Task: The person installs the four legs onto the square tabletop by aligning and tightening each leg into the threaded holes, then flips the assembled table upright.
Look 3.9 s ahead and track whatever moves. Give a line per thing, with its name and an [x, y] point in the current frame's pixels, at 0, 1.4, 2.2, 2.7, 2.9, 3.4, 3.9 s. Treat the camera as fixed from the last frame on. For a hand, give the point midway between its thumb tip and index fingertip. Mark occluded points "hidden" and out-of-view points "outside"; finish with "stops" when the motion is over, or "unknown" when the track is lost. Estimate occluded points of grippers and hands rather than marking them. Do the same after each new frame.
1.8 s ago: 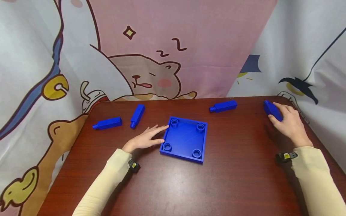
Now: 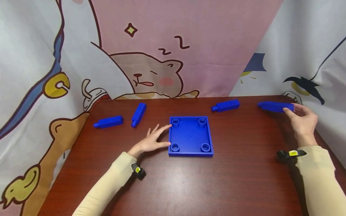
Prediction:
blue table leg: [277, 107] [241, 106] [214, 110] [208, 110] stops
right hand: [293, 106] [258, 99] [227, 101] [216, 100] [213, 101] [210, 104] [212, 105]

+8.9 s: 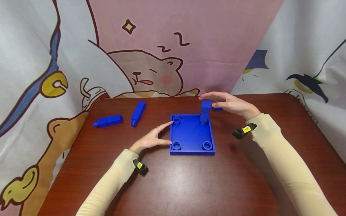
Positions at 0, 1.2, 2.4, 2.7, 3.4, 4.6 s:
right hand: [210, 101] [211, 103] [212, 106] [211, 105] [214, 100] [243, 98]

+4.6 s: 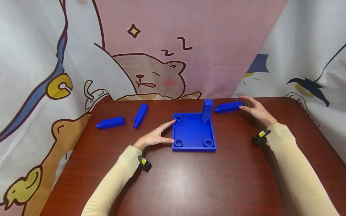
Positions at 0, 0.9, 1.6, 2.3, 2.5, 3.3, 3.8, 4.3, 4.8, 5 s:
blue table leg: [229, 107] [229, 108] [232, 107] [235, 108] [235, 111] [225, 128] [218, 132] [212, 134] stops
right hand: [244, 101] [242, 105] [247, 103] [250, 102] [249, 104] [237, 117] [227, 122] [218, 129] [220, 128] [221, 129]

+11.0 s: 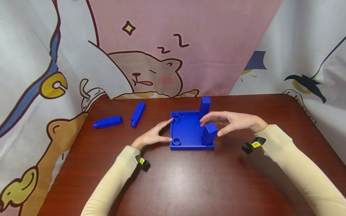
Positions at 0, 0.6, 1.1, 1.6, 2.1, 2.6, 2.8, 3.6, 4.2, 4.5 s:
left hand: [175, 129] [176, 129] [176, 130] [177, 130] [177, 129] [176, 128] [170, 125] [150, 111] [141, 108] [142, 110]
right hand: [213, 128] [215, 128] [215, 129] [215, 128] [217, 124] [218, 105] [219, 100] [210, 100] stops

